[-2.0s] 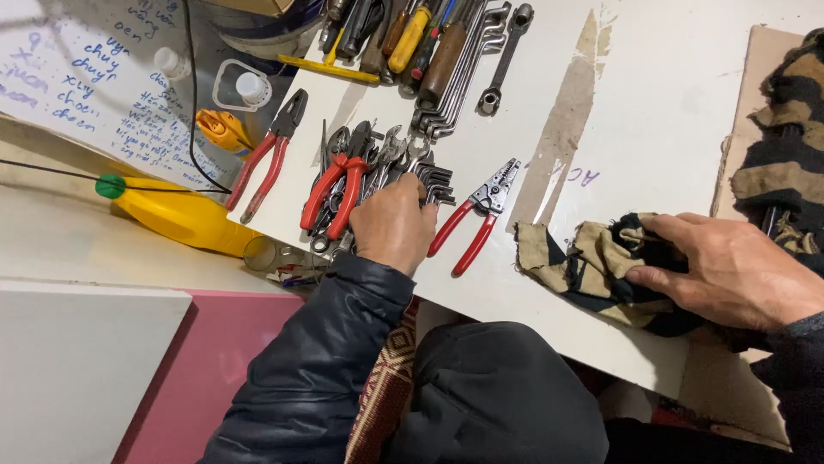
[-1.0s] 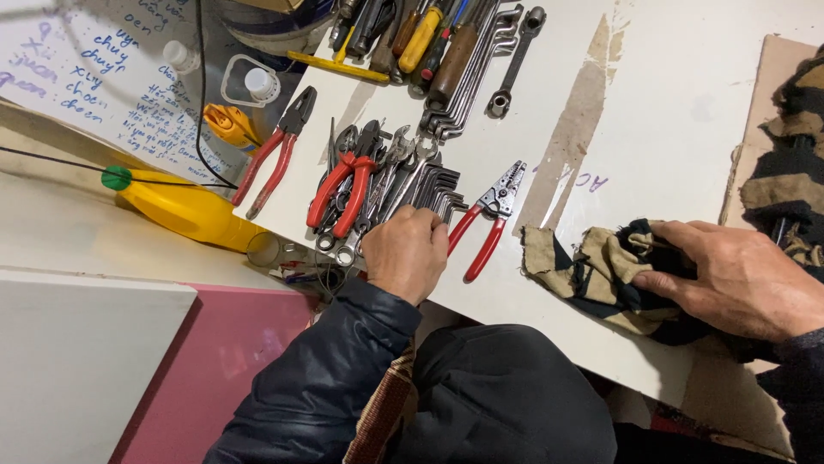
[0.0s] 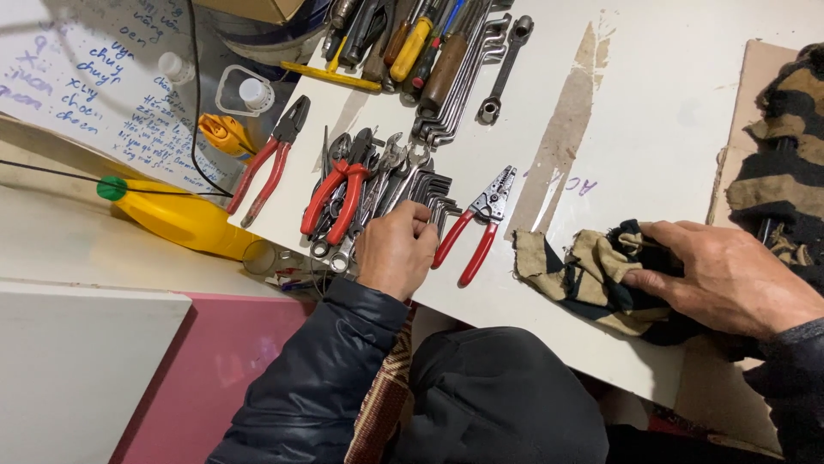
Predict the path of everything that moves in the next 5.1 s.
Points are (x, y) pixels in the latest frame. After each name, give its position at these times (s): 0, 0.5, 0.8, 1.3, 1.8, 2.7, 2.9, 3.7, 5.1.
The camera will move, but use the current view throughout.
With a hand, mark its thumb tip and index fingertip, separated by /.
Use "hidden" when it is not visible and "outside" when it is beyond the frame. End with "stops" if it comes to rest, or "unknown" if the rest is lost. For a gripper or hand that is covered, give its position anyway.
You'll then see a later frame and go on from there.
small silver hex key: hidden hidden hidden hidden hidden (513, 223) (523, 223) (529, 234) (548, 239)
left hand: (426, 226)/(427, 218) (440, 228)/(443, 217) (448, 229)/(437, 219) (445, 222)/(438, 227) (444, 220)/(439, 230) (515, 244)/(499, 260) (523, 241)/(521, 255) (508, 226)/(505, 219) (506, 218)/(477, 205)
right hand: (625, 277)/(644, 228) (628, 279)/(644, 225) (627, 279)/(642, 225) (626, 276)/(641, 225) (627, 273)/(643, 226) (536, 228)/(521, 198) (538, 219)/(529, 211) (541, 213)/(542, 205) (557, 204)/(559, 210)

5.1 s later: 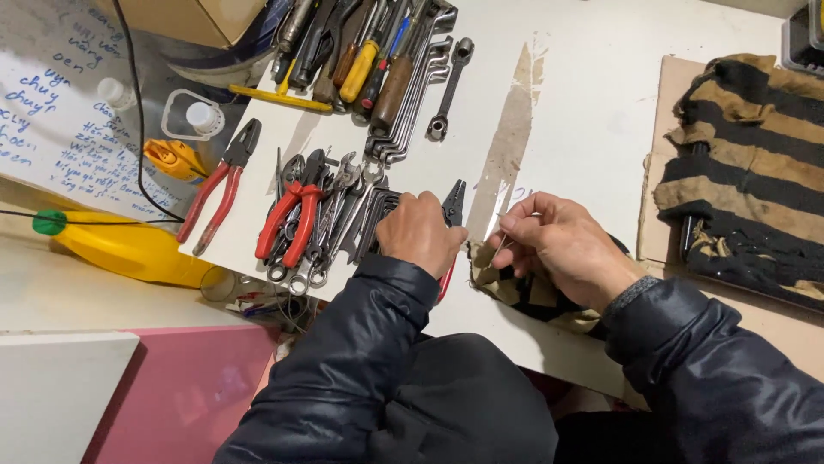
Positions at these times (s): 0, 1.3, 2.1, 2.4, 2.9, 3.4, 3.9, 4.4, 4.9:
red-handled wire stripper: (452, 219) (547, 207) (550, 207) (547, 204) (555, 212) (551, 213) (550, 216) (532, 217) (531, 231)
small silver hex key: (496, 251) (558, 208) (558, 207) (556, 209) (562, 254) (555, 212) (559, 219) (551, 222) (548, 225)
left hand: (459, 232)/(431, 221) (544, 217)/(548, 193) (543, 219)/(545, 193) (540, 215)/(544, 190) (550, 231)/(550, 187) (540, 227)/(547, 198) (534, 229)/(546, 202) (519, 222)/(530, 201) (520, 231)/(525, 220)
right hand: (501, 218)/(504, 223) (573, 206)/(568, 210) (570, 210)/(565, 216) (570, 208)/(565, 217) (569, 211)/(569, 222) (566, 214)/(563, 221) (569, 216)/(557, 225) (558, 233)/(547, 226) (581, 223)/(561, 235)

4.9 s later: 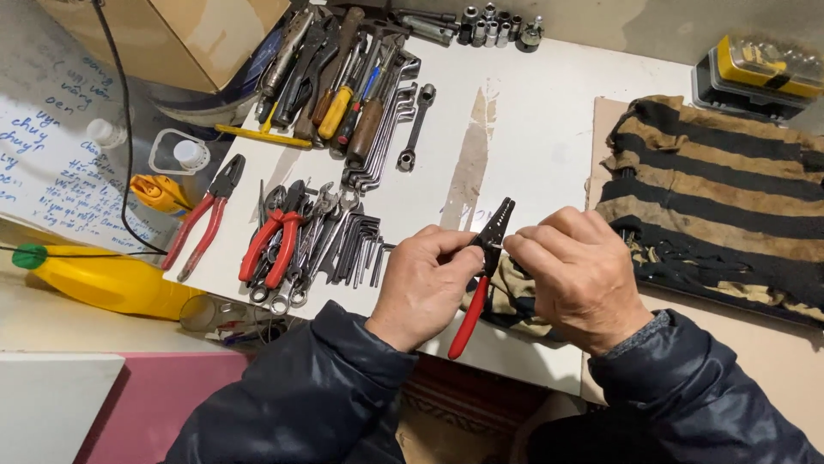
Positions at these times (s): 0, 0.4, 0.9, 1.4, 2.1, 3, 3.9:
red-handled wire stripper: (487, 251) (482, 242) (489, 249) (477, 242) (328, 205) (312, 204) (317, 202)
small silver hex key: (502, 246) (500, 241) (505, 243) (500, 240) (429, 242) (396, 246) (422, 246)
left hand: (478, 251)/(483, 242) (467, 244)/(478, 236) (484, 250)/(486, 242) (477, 242)/(475, 236) (321, 192)/(329, 192) (306, 203)/(320, 198) (313, 201)/(322, 194)
right hand: (523, 242)/(511, 254) (507, 252)/(495, 252) (531, 234)/(508, 242) (508, 247)/(499, 251) (428, 243)/(432, 237) (376, 267)/(370, 259) (374, 278)/(384, 275)

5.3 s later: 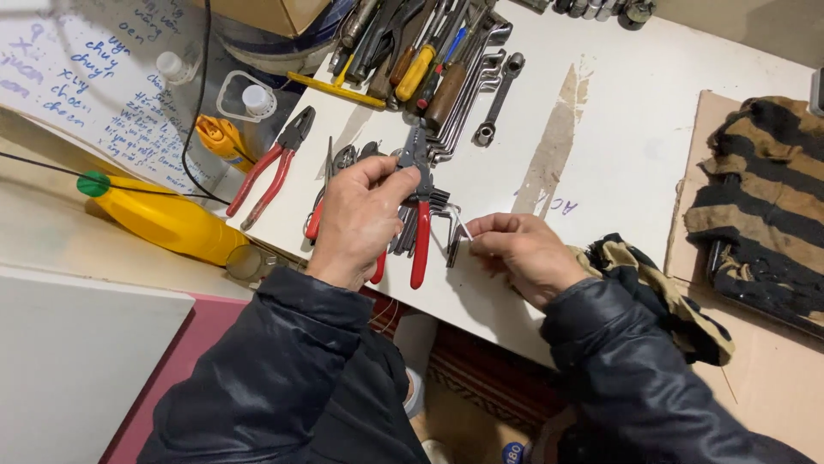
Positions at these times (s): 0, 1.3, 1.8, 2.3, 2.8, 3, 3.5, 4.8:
red-handled wire stripper: (415, 180) (523, 225) (518, 217) (531, 220) (543, 216) (545, 221) (541, 215) (519, 194)
thin silver hex key: (465, 231) (544, 224) (549, 224) (553, 220) (564, 216) (563, 215) (563, 217) (549, 218)
left hand: (412, 175)/(413, 169) (514, 226)/(526, 193) (515, 224)/(515, 197) (526, 227)/(531, 203) (533, 224)/(546, 194) (539, 228)/(553, 202) (531, 222)/(538, 195) (503, 198)/(507, 174)
right hand: (473, 247)/(465, 237) (538, 236)/(534, 222) (547, 229)/(542, 221) (553, 225)/(551, 229) (567, 226)/(561, 231) (572, 218)/(567, 224) (564, 223)/(558, 225) (552, 222)/(550, 220)

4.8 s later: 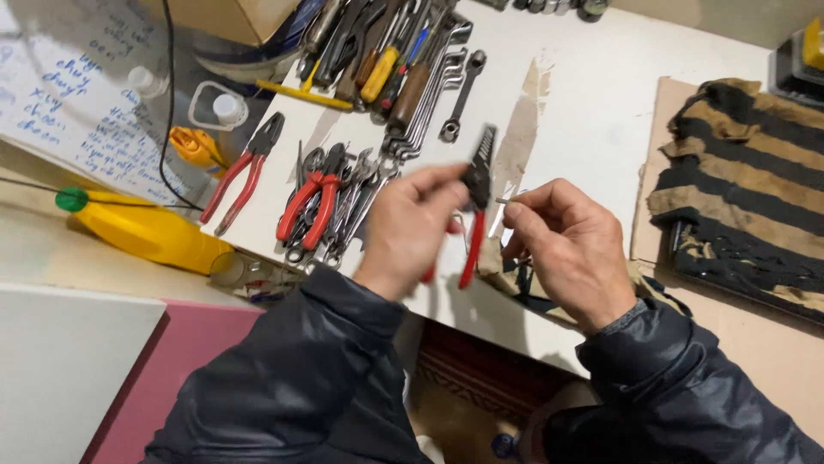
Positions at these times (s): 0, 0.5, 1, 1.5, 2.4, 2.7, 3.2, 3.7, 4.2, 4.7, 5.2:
red-handled wire stripper: (475, 184) (344, 145) (345, 145) (352, 151) (360, 152) (363, 152) (398, 168) (441, 190) (458, 196) stops
thin silver hex key: (503, 206) (456, 219) (436, 227) (453, 218) (459, 222) (461, 220) (483, 203) (465, 192) (474, 189) (475, 191) (470, 195)
left hand: (459, 190)/(464, 166) (338, 147)/(334, 131) (336, 147)/(333, 132) (343, 151)/(341, 134) (351, 149)/(351, 134) (352, 152)/(354, 136) (391, 168)/(390, 146) (433, 188)/(435, 171) (452, 194)/(451, 179) (457, 201)/(460, 177) (445, 202)/(453, 180)
right hand: (509, 210)/(507, 208) (457, 236)/(459, 236) (434, 234)/(434, 224) (420, 248)/(420, 234) (468, 233)/(475, 232) (470, 233)/(475, 227) (491, 226)/(488, 226) (474, 194)/(469, 184) (487, 192)/(484, 193) (487, 198)/(481, 198) (480, 197)/(478, 206)

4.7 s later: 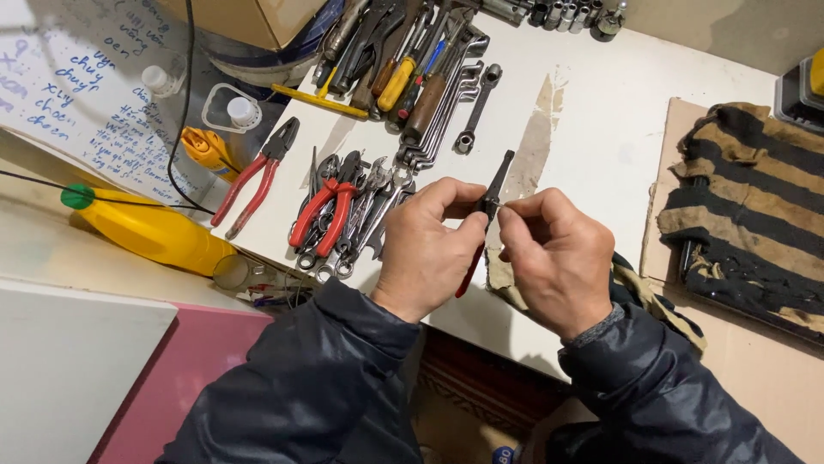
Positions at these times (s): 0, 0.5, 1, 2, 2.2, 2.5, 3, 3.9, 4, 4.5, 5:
red-handled wire stripper: (484, 210) (478, 214) (425, 175) (421, 180) (421, 180) (434, 184) (453, 189) (475, 193) (472, 197) (475, 204) (474, 213)
thin silver hex key: (500, 206) (495, 210) (480, 231) hidden hidden hidden hidden hidden hidden hidden hidden
thin dark hex key: hidden hidden hidden (453, 216) (458, 232) (460, 216) (462, 217) (483, 198) (479, 202) (487, 207) (486, 219)
left hand: (480, 214)/(484, 191) (466, 215)/(475, 193) (416, 178)/(414, 153) (413, 176)/(420, 171) (412, 177)/(417, 172) (426, 185)/(430, 173) (448, 197)/(450, 176) (470, 201)/(470, 180) (470, 204)/(471, 187) (469, 206)/(473, 191) (472, 209)/(470, 198)
right hand: (509, 212)/(504, 213) (504, 212)/(501, 220) (489, 230)/(486, 234) (449, 214)/(453, 211) (465, 208)/(467, 195) (469, 189)/(472, 176) (465, 193)/(471, 171) (494, 189)/(488, 191) (495, 195)/(475, 202) (493, 207)/(491, 205) (493, 213)/(492, 223)

